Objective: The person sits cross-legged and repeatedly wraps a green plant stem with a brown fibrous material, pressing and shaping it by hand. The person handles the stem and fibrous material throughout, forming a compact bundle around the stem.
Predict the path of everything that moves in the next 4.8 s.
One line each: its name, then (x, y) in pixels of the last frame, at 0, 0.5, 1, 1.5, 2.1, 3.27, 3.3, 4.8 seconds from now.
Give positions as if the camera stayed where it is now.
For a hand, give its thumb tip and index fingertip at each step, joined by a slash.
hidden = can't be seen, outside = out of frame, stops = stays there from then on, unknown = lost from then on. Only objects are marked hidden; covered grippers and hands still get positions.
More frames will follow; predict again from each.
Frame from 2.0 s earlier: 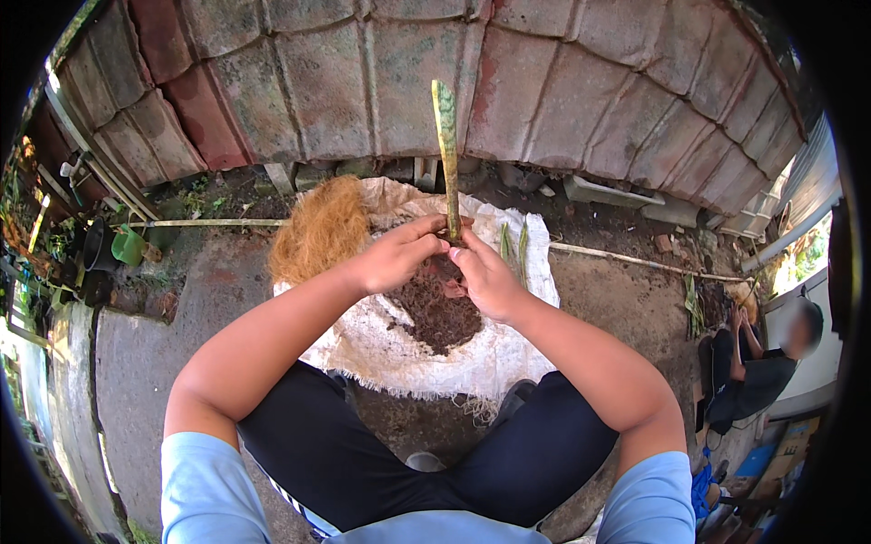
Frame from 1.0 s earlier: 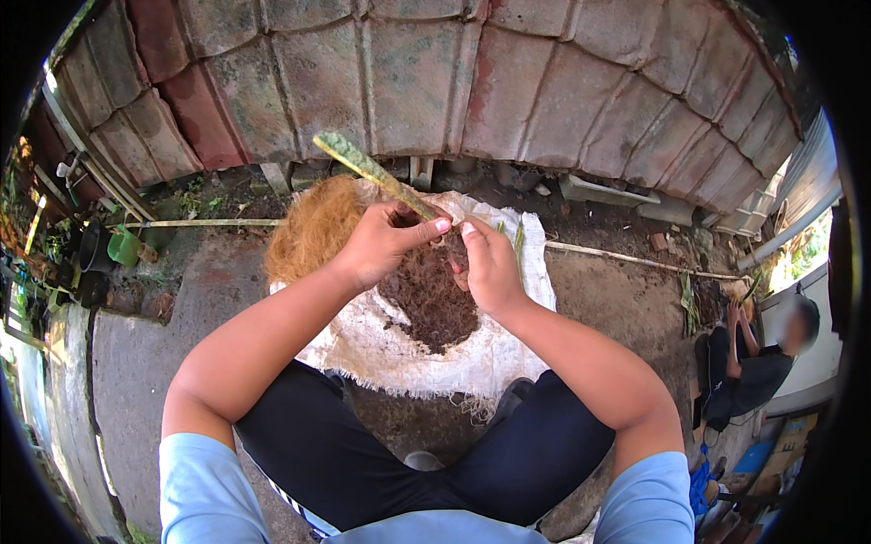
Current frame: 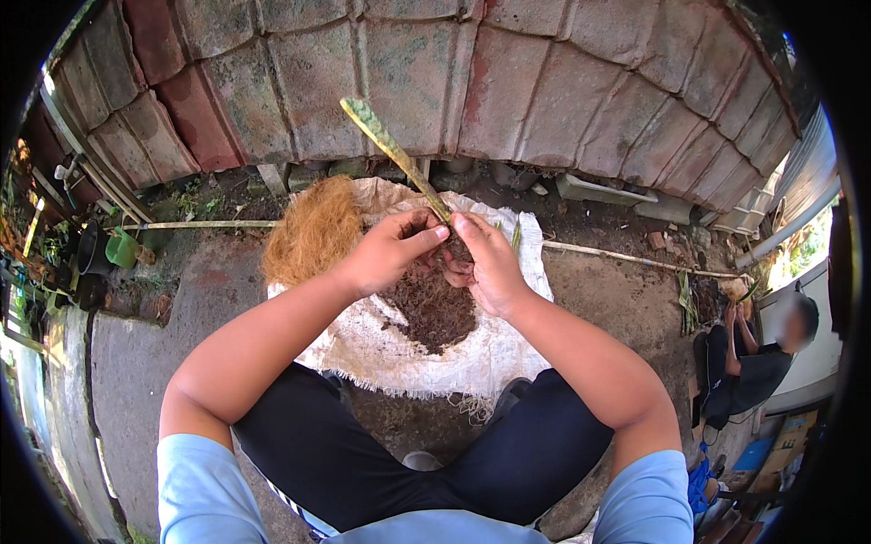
green snake plant cutting: (397, 156) (444, 138) (459, 135) (397, 164) (383, 189) (383, 199) stops
brown soil ball: (459, 246) (466, 238) (473, 232) (456, 256) (469, 243) (468, 260) (468, 260) (471, 246)
left hand: (442, 232)/(440, 242) (437, 250)/(426, 246) (418, 271)/(413, 249) (433, 211)/(437, 192) (436, 207)/(443, 211) (431, 228)/(434, 227) stops
right hand: (463, 215)/(446, 228) (476, 213)/(457, 220) (475, 215)/(464, 215) (447, 239)/(440, 234) (471, 216)/(459, 225) (463, 238)/(454, 236) (464, 237)/(455, 234) (452, 251)/(440, 230)

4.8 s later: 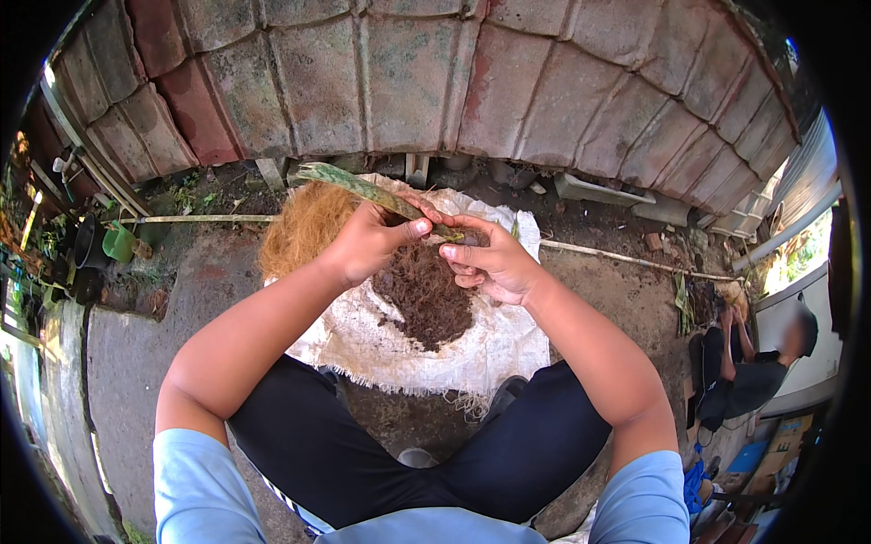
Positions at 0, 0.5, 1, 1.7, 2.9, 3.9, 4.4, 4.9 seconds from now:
green snake plant cutting: (378, 197) (377, 194) (382, 202) (384, 195) (453, 255) (438, 251) (435, 257) (442, 257)
brown soil ball: (470, 243) (469, 245) (475, 245) (469, 249) (489, 234) (473, 246) (479, 252) (476, 255)
left hand: (432, 223)/(435, 219) (427, 216)/(434, 210) (436, 224)/(437, 217) (432, 221)/(433, 216) (452, 266)/(427, 267) (436, 261)/(418, 260) (431, 266)/(420, 256) (436, 266)/(428, 255)
right hand: (450, 247)/(439, 227) (463, 222)/(446, 221) (454, 244)/(452, 234) (450, 249)/(445, 236) (474, 225)/(482, 238) (470, 208)/(463, 238) (484, 211)/(457, 247) (474, 213)/(466, 248)

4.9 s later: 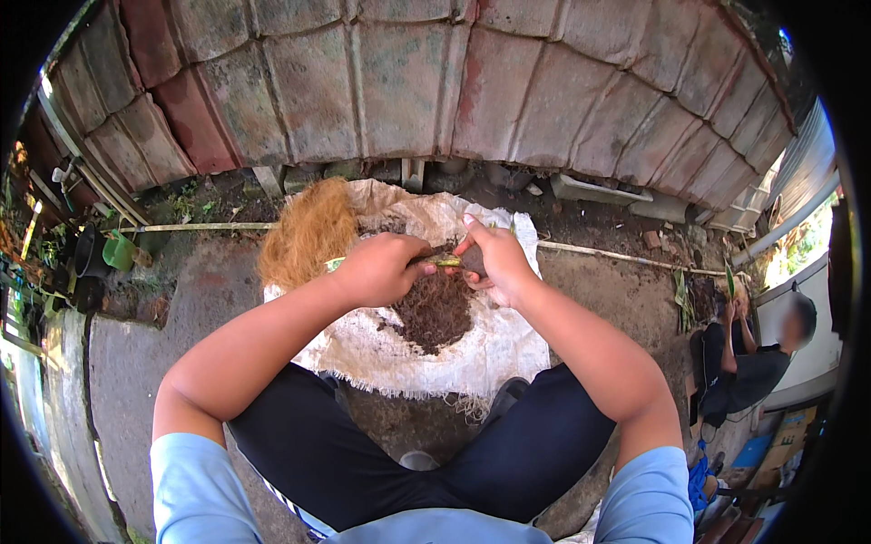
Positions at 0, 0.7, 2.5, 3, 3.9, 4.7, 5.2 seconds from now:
green snake plant cutting: (438, 261) (435, 255) (422, 264) (405, 290) (365, 283) (375, 272) (329, 293)
brown soil ball: (472, 258) (478, 232) (463, 267) (439, 286) (423, 278) (416, 278) (409, 230)
left hand: (432, 270)/(424, 259) (438, 268)/(425, 254) (422, 272)/(416, 267) (400, 301)/(402, 287) (359, 287)/(351, 296) (371, 276)/(364, 282) (392, 247)/(389, 237)
right hand: (469, 216)/(462, 251) (450, 228)/(466, 234) (453, 245)/(439, 257) (425, 256)/(423, 282) (424, 286)/(427, 270) (429, 270)/(427, 263) (443, 255)/(445, 251)

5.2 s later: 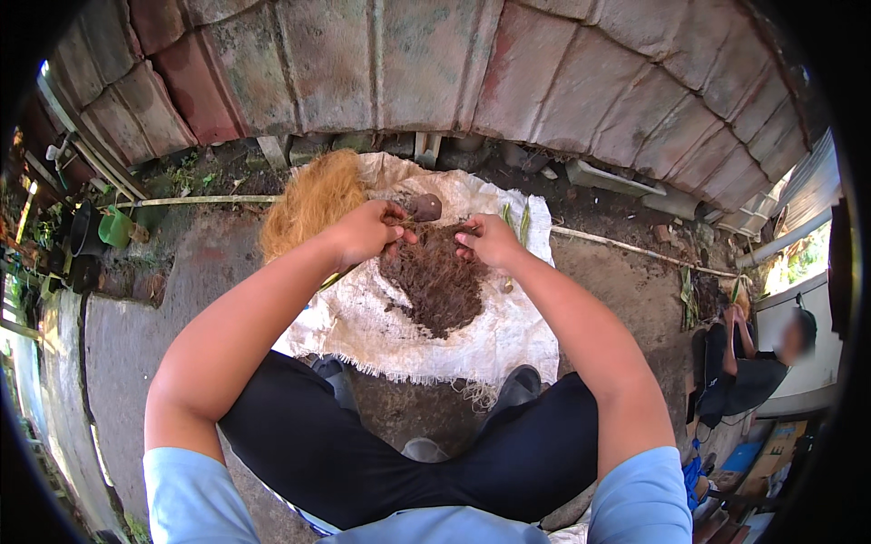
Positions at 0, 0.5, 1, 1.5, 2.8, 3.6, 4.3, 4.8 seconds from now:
green snake plant cutting: (340, 273) (377, 285) (395, 296) (435, 292) (436, 306) (400, 298) (433, 313) (434, 317)
brown soil ball: (423, 208) (429, 207) (427, 206) (433, 204) (439, 208) (404, 206) (442, 219) (441, 222)
left hand: (413, 226)/(407, 215) (441, 222)/(433, 206) (440, 220)/(438, 199) (434, 197)/(454, 191) (453, 211)/(464, 204) (414, 209)/(429, 190) (463, 234)/(472, 216) (463, 240)/(474, 212)
right hand: (460, 236)/(462, 232) (478, 214)/(482, 210) (483, 218)/(475, 211) (470, 217)/(470, 210) (468, 216)/(468, 203) (487, 245)/(483, 234) (461, 208)/(445, 197) (464, 214)/(448, 195)

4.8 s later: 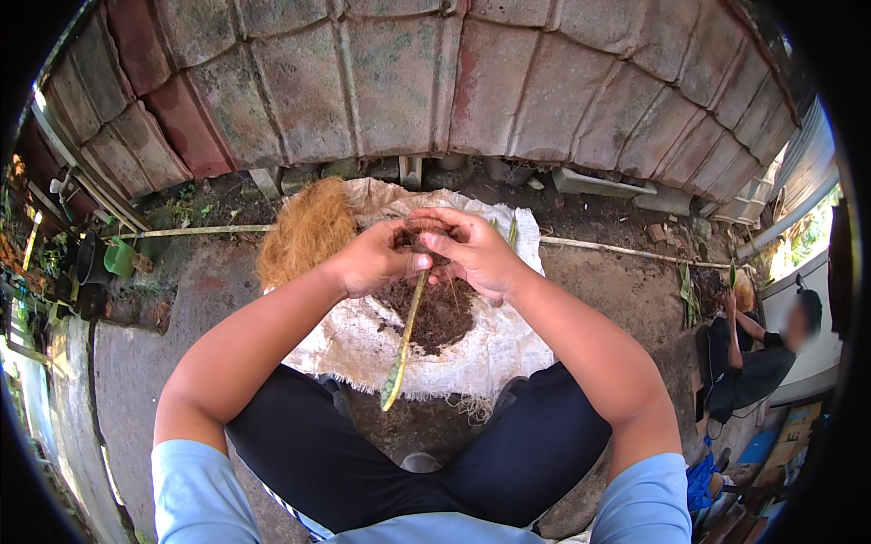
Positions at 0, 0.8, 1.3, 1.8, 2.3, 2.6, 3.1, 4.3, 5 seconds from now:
green snake plant cutting: (408, 335) (356, 311) (392, 258) (390, 202) (390, 186) (387, 187) (379, 192) (380, 212) (384, 224)
brown soil ball: (423, 242) (425, 256) (456, 245) (453, 259) (449, 264) (448, 264) (455, 245) (450, 258) (456, 265)
left hand: (431, 260)/(443, 232) (424, 262)/(410, 252) (387, 274)/(385, 264) (372, 208)/(346, 170) (398, 200)/(408, 183) (401, 201)/(410, 195) (398, 204)/(404, 203) (395, 213)/(401, 210) (408, 232)/(414, 225)
right hand: (427, 235)/(415, 217) (423, 239)/(415, 240) (451, 222)/(446, 233) (443, 246)/(440, 252) (431, 253)/(425, 253) (428, 257)/(425, 257) (456, 216)/(439, 229) (440, 228)/(436, 241) (451, 224)/(445, 246)

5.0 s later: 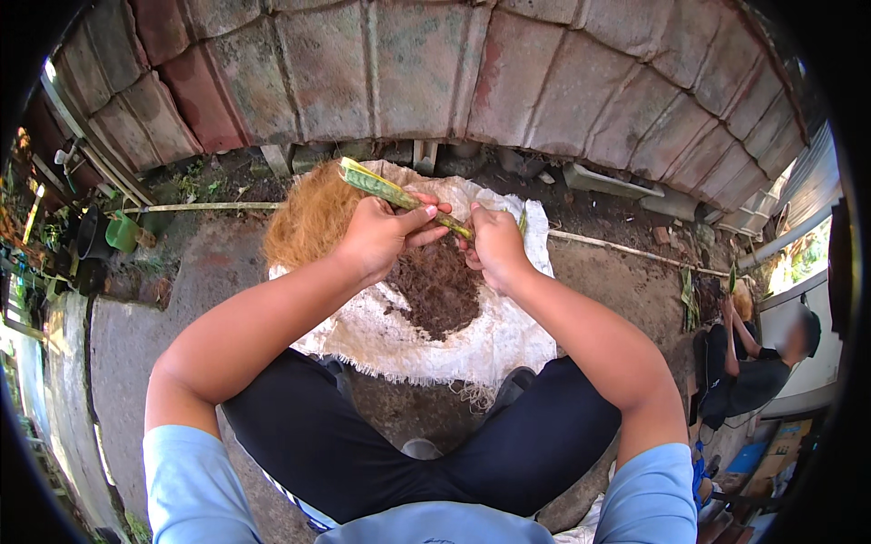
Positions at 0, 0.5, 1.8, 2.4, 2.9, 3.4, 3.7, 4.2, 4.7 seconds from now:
green snake plant cutting: (404, 199) (390, 184) (410, 197) (409, 180) (391, 160) (400, 156) (408, 161) (406, 151) (378, 139)
brown soil ball: (472, 245) (470, 225) (466, 245) (442, 244) (414, 243) (409, 239) (416, 242) (414, 235) (406, 215)
left hand: (430, 207)/(435, 201) (415, 182)/(418, 187) (446, 197)/(438, 202) (443, 213)/(436, 221) (412, 196)/(422, 211) (418, 197)/(420, 211) (424, 205)/(423, 216) (422, 198)/(421, 207) (401, 191)/(411, 185)
right hand: (470, 203)/(463, 225) (474, 190)/(457, 205) (450, 241)/(462, 241) (437, 256)/(437, 252) (456, 249)/(447, 246) (445, 292)/(444, 287) (429, 296)/(423, 290) (428, 268)/(432, 267) (441, 238)/(430, 226)

